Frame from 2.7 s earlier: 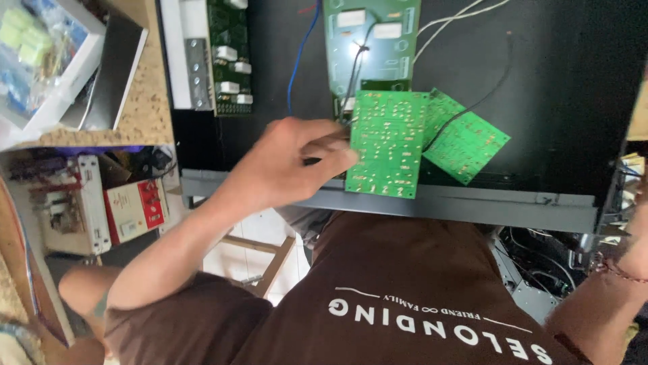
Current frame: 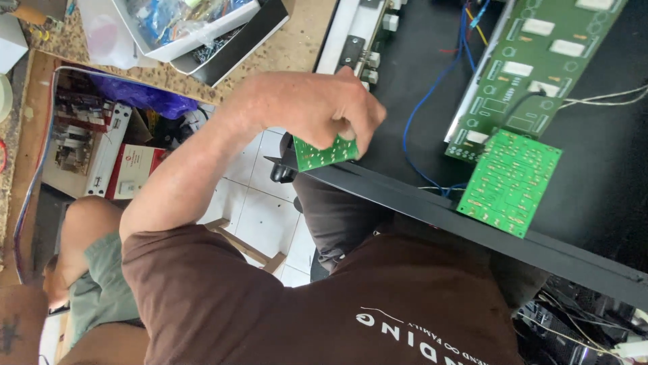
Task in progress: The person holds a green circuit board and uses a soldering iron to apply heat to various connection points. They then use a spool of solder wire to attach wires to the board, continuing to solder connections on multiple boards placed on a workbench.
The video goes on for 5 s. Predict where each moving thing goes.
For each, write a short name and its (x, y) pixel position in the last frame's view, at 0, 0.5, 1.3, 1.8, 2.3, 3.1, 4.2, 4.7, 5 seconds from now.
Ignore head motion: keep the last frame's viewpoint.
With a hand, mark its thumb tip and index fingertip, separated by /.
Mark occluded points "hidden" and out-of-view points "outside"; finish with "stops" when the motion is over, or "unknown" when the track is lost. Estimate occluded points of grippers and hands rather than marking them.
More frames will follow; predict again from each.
small green circuit board with loose black wire: (324, 151) (321, 158) (306, 126) stops
orange-handled soldering iron: hidden hidden outside outside outside (565, 268) (562, 282) (536, 271) (533, 270)
blue spool of solder wire: hidden hidden outside outside (544, 224) (421, 264) (372, 243) (371, 249) (371, 248)
left hand: (322, 124)/(354, 160) (327, 144)/(337, 171) (556, 155)/(591, 140) outside (576, 263)/(586, 189) (425, 276)/(433, 207) (384, 222)/(392, 211) (382, 232)/(397, 215) (383, 230)/(398, 214)

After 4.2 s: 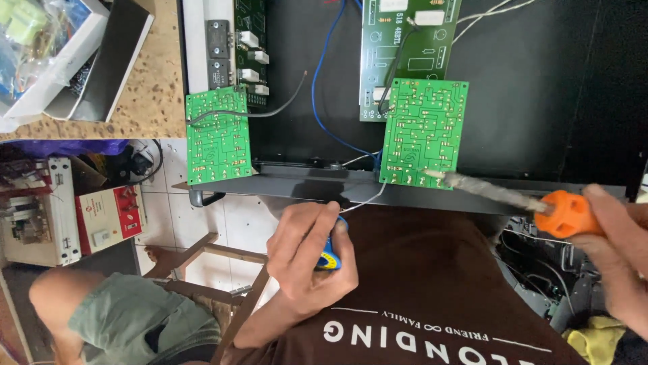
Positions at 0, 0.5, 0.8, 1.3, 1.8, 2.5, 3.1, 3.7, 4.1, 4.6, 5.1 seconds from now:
orange-handled soldering iron: (547, 210) (516, 210) (513, 210) (516, 212) (516, 212) (515, 211) (515, 212) (513, 210) (532, 211) (526, 217) (526, 218)
blue spool of solder wire: (328, 249) (331, 255) (330, 253) (331, 252) (332, 248) (334, 246) (337, 248) (341, 243) (349, 256) (357, 244) (360, 241)
left hand: (336, 219)/(338, 208) (339, 229)/(346, 210) (341, 226)/(346, 208) (339, 222)/(347, 206) (342, 219)/(346, 203) (341, 215)/(347, 200) (342, 218)/(350, 203) (344, 207)/(349, 195) (350, 221)/(362, 204) (356, 208)/(369, 194) (358, 209)/(372, 192)
right hand: (573, 252)/(582, 183) (545, 248)/(546, 195) (541, 251)/(540, 195) (545, 247)/(541, 197) (570, 247)/(538, 213) (549, 257)/(543, 198) (546, 245)/(548, 195) (548, 249)/(542, 200) (559, 247)/(561, 217) (564, 258)/(555, 207) (576, 278)/(564, 217)

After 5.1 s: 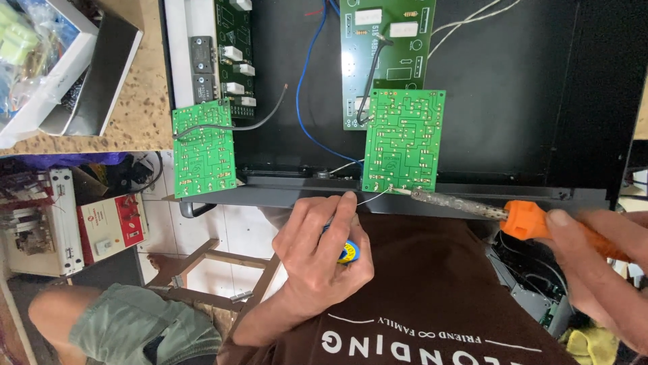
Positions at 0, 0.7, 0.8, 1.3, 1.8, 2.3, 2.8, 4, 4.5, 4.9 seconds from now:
blue spool of solder wire: (344, 246) (349, 244) (350, 244) (353, 247) (365, 245) (368, 244) (373, 243) (383, 244) (390, 242) (393, 244)
left hand: (343, 214)/(353, 197) (344, 210)/(358, 193) (344, 211)/(358, 194) (348, 213)/(362, 195) (357, 211)/(373, 193) (360, 211)/(376, 194) (365, 212)/(380, 193) (372, 207)/(384, 190) (375, 208)/(393, 190) (376, 208)/(395, 191)
right hand: (566, 277)/(550, 216) (564, 284)/(551, 219) (564, 274)/(547, 218) (565, 236)/(561, 221) (567, 285)/(553, 225) (569, 284)/(554, 223) (567, 278)/(554, 223) (579, 274)/(559, 229) (572, 283)/(552, 235) (566, 280)/(554, 234)

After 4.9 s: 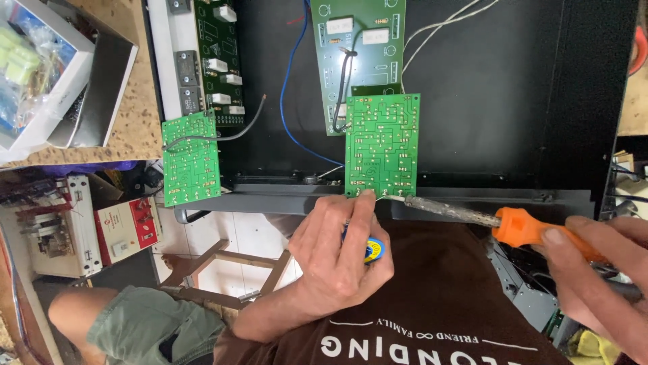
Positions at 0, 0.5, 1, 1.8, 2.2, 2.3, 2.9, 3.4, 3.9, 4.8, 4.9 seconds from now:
orange-handled soldering iron: (507, 224) (508, 222) (563, 221) (494, 245) (560, 255) (576, 252) (617, 252) (563, 217) (540, 220) (533, 218) (531, 219)
blue spool of solder wire: (371, 246) (373, 245) (412, 291) (411, 294) (395, 287) (399, 284) (392, 283) (326, 269) (328, 257) (326, 252) (327, 252)
left hand: (356, 210)/(371, 194) (361, 211)/(374, 194) (428, 271)/(428, 244) (412, 306)/(449, 263) (416, 293)/(434, 282) (422, 306)/(439, 277) (398, 297)/(429, 276) (355, 237)/(356, 231) (353, 237)/(355, 230) (352, 231)/(355, 225) (353, 231)/(357, 226)
right hand: (561, 280)/(545, 233) (568, 287)/(549, 237) (508, 272)/(506, 240) (450, 266)/(450, 279) (459, 282)/(457, 278) (468, 279)/(464, 274) (493, 271)/(488, 270) (607, 251)/(604, 196) (568, 264)/(575, 207) (565, 266)/(568, 209) (564, 265)/(566, 210)

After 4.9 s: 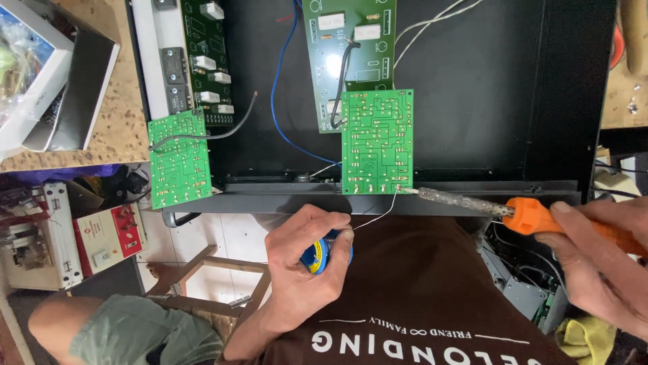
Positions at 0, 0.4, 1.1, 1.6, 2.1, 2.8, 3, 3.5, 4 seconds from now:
left hand: (348, 231)/(352, 225) (352, 231)/(353, 223) (354, 230)/(354, 223) (353, 230)/(354, 222) (357, 229)/(357, 220) (362, 227)/(360, 220) stops
right hand: (551, 257)/(552, 204) (555, 273)/(551, 217) (549, 262)/(552, 211) (544, 255)/(552, 210) (548, 260)/(555, 210) (546, 247)/(555, 210) (549, 252)/(555, 211) (556, 253)/(551, 216) (549, 252)/(550, 207)

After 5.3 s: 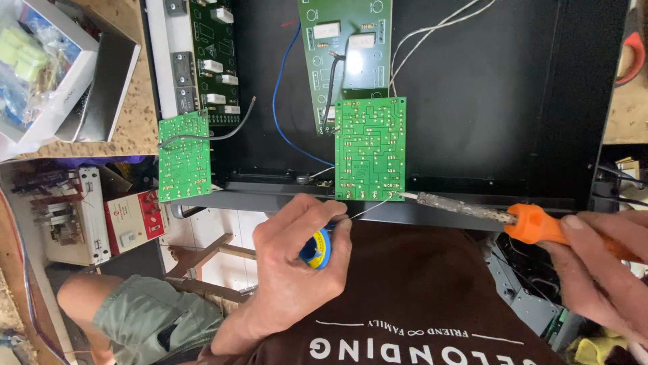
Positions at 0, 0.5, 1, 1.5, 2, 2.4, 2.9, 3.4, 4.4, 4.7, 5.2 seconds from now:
orange-handled soldering iron: (520, 221) (447, 208) (374, 195) (319, 193) (311, 193) (319, 192) (318, 194) (308, 196) (290, 193) (293, 196) (298, 202)
blue spool of solder wire: (318, 246) (225, 269) (135, 273) (137, 260) (137, 257) (142, 253) (138, 254) (144, 248) (133, 252) (141, 248) (151, 242)
left hand: (345, 219)/(347, 214) (242, 232)/(239, 231) (152, 239)/(150, 235) (151, 231)/(144, 226) (148, 229)/(140, 226) (152, 227)/(142, 222) (150, 226)/(138, 221) (154, 224)/(142, 216) (141, 225)/(131, 220) (148, 224)/(135, 214) (158, 226)/(145, 214)

